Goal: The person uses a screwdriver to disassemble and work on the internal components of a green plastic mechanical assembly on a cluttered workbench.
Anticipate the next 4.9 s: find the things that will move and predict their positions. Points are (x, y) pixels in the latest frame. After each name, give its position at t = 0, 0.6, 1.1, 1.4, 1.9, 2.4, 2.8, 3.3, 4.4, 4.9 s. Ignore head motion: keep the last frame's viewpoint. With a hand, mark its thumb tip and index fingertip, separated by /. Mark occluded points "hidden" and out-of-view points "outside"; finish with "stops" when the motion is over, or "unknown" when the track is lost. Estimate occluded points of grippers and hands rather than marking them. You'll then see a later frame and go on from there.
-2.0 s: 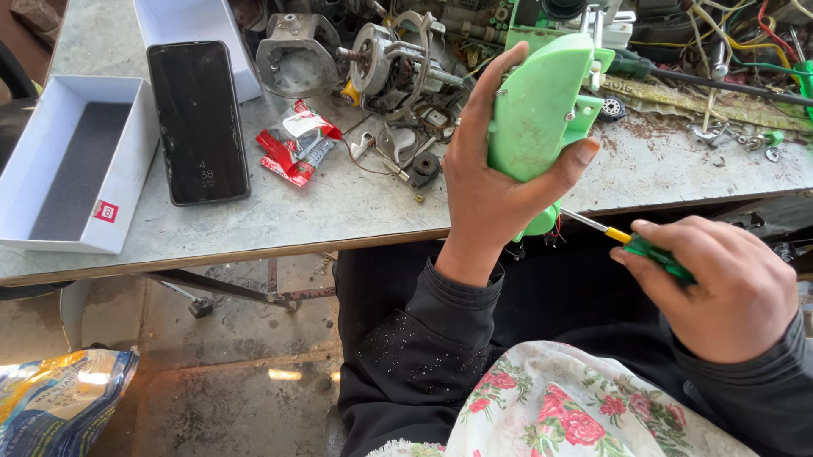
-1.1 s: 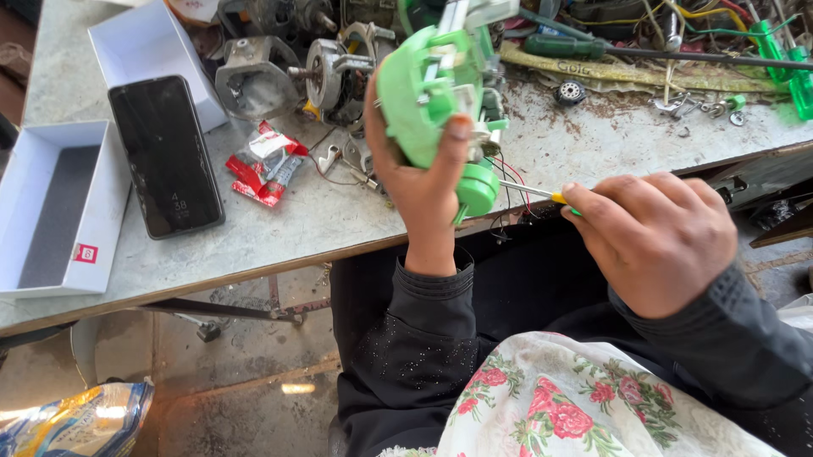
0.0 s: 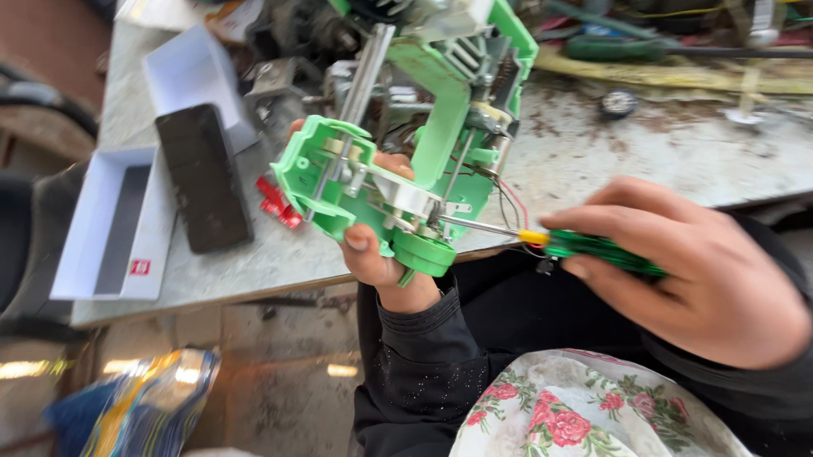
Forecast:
green plastic mini sewing machine assembly: (413, 133) (428, 142) (413, 144) (417, 146) (420, 150) (424, 148) (434, 130) (442, 112) (449, 118) (452, 112)
green-handled screwdriver with yellow collar: (536, 237) (538, 284) (529, 285) (531, 285) (530, 293) (540, 263) (536, 269) (545, 251) (565, 254) (562, 256)
left hand: (369, 229)/(320, 136) (417, 248)/(311, 125) (363, 251)/(364, 169) (367, 250)/(377, 173) (374, 251)/(383, 178) (379, 247)/(387, 179) (416, 222)/(335, 139) (452, 189)/(360, 100) (451, 190)/(365, 103) (437, 194)/(350, 102)
right hand: (580, 268)/(556, 210) (583, 309)/(555, 259) (572, 311)/(544, 267) (575, 311)/(547, 268) (576, 311)/(547, 279) (617, 342)/(565, 263) (592, 311)/(559, 238) (573, 285)/(554, 246) (586, 285)/(585, 254) (576, 287)/(581, 247)

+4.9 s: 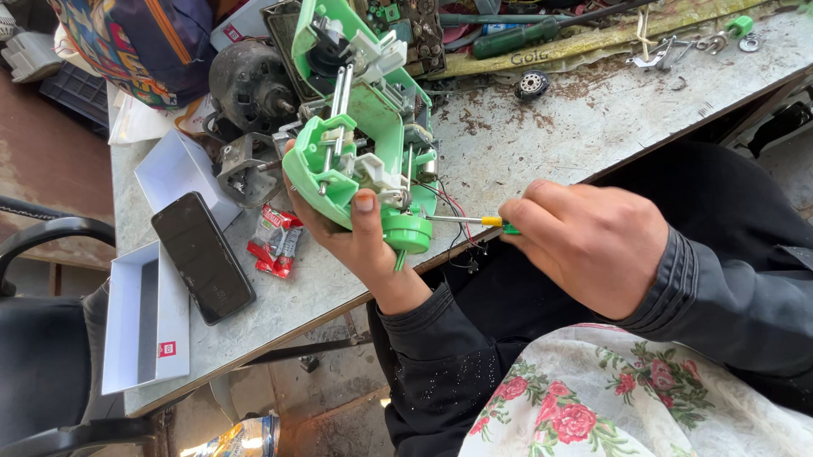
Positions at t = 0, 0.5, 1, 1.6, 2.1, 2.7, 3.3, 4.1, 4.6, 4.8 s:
green plastic mini sewing machine assembly: (366, 133) (362, 132) (362, 132) (358, 126) (360, 119) (371, 127) (363, 121) (369, 125) (392, 101) (403, 108)
green-handled screwdriver with yellow collar: (492, 221) (495, 201) (495, 211) (503, 203) (511, 197) (517, 200) (524, 174) (475, 184) (464, 217) (456, 231)
left hand: (363, 195)/(294, 148) (372, 188)/(291, 149) (366, 190)/(291, 152) (376, 182)/(295, 148) (389, 180)/(309, 143) (393, 179)/(307, 146) (393, 178)/(309, 144) (349, 189)/(299, 163) (372, 179)/(315, 131) (363, 184)/(323, 129)
right hand: (510, 243)/(504, 209) (515, 218)/(506, 180) (519, 232)/(516, 198) (524, 220)/(515, 186) (523, 213)/(512, 183) (527, 216)/(514, 184) (539, 183)/(512, 165) (459, 203)/(445, 182) (465, 229)/(442, 208) (462, 231)/(441, 219)

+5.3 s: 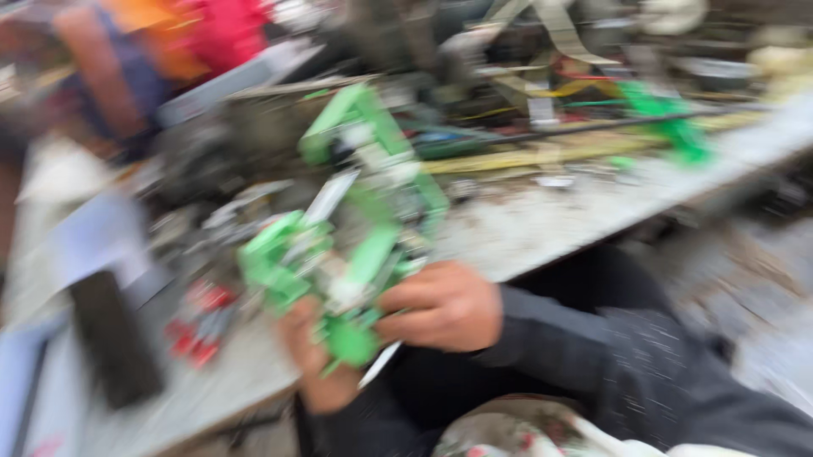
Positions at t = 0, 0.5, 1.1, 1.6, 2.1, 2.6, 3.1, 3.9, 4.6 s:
green plastic mini sewing machine assembly: (356, 222) (350, 231) (353, 227) (344, 233) (346, 243) (351, 244) (348, 241) stops
green-handled screwdriver with yellow collar: (393, 349) (415, 342) (402, 349) (419, 345) (421, 336) (428, 335) (421, 343) stops
left hand: (307, 305)/(309, 264) (282, 307)/(303, 258) (293, 311)/(305, 266) (296, 302)/(283, 252) (301, 319)/(281, 244) (307, 316)/(283, 251) (299, 303)/(287, 257) (294, 304)/(287, 267) (284, 299)/(286, 263)

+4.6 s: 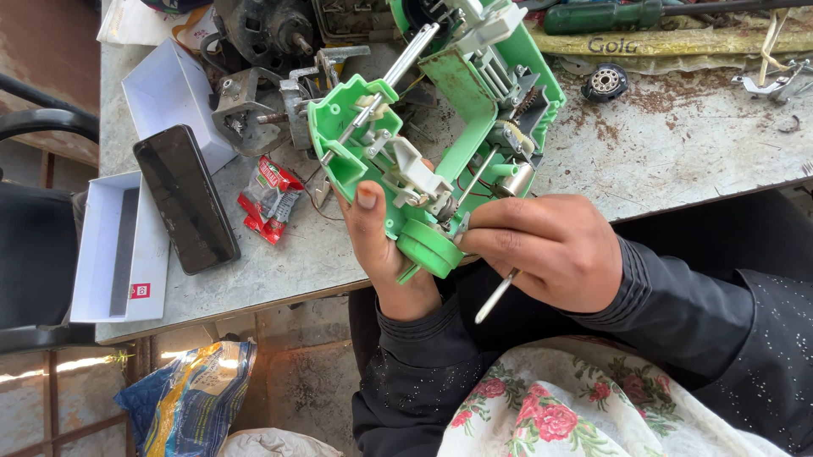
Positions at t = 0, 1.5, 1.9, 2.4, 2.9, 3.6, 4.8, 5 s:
green plastic mini sewing machine assembly: (442, 121) (442, 122) (440, 124) (450, 103) stops
green-handled screwdriver with yellow collar: (513, 273) (511, 269) (515, 257) (511, 263) (528, 246) (524, 264) (527, 256) (526, 265)
left hand: (361, 188)/(364, 142) (364, 193)/(367, 145) (360, 194)/(365, 143) (354, 182)/(394, 144) (358, 183)/(381, 131) (368, 181)/(382, 131) (366, 176)/(363, 126) (371, 178)/(366, 123)
right hand: (484, 255)/(465, 237) (476, 256)/(467, 236) (474, 250)/(469, 222) (502, 252)/(483, 234) (492, 252)/(482, 227) (494, 250)/(483, 230) (493, 231)/(475, 221) (492, 237)/(480, 228)

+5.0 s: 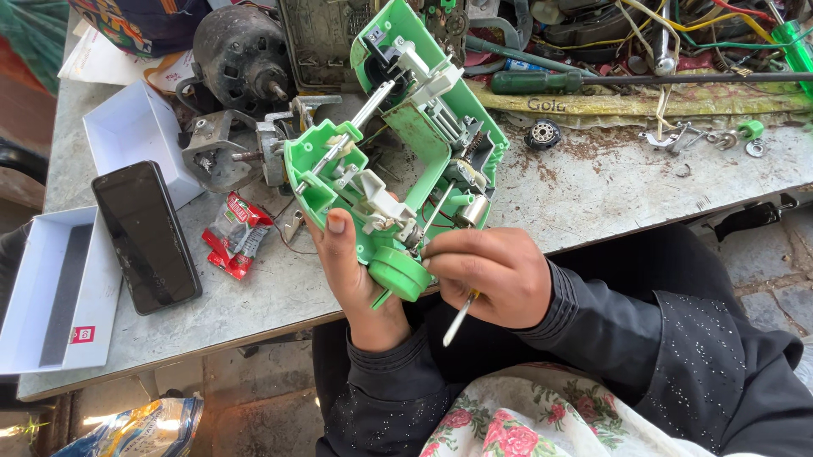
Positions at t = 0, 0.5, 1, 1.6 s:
green-handled screwdriver with yellow collar: (473, 294) (486, 275) (479, 288) (491, 265)
right hand: (442, 270)/(431, 261) (442, 276)/(426, 259) (455, 267)/(430, 255) (447, 289)/(435, 267)

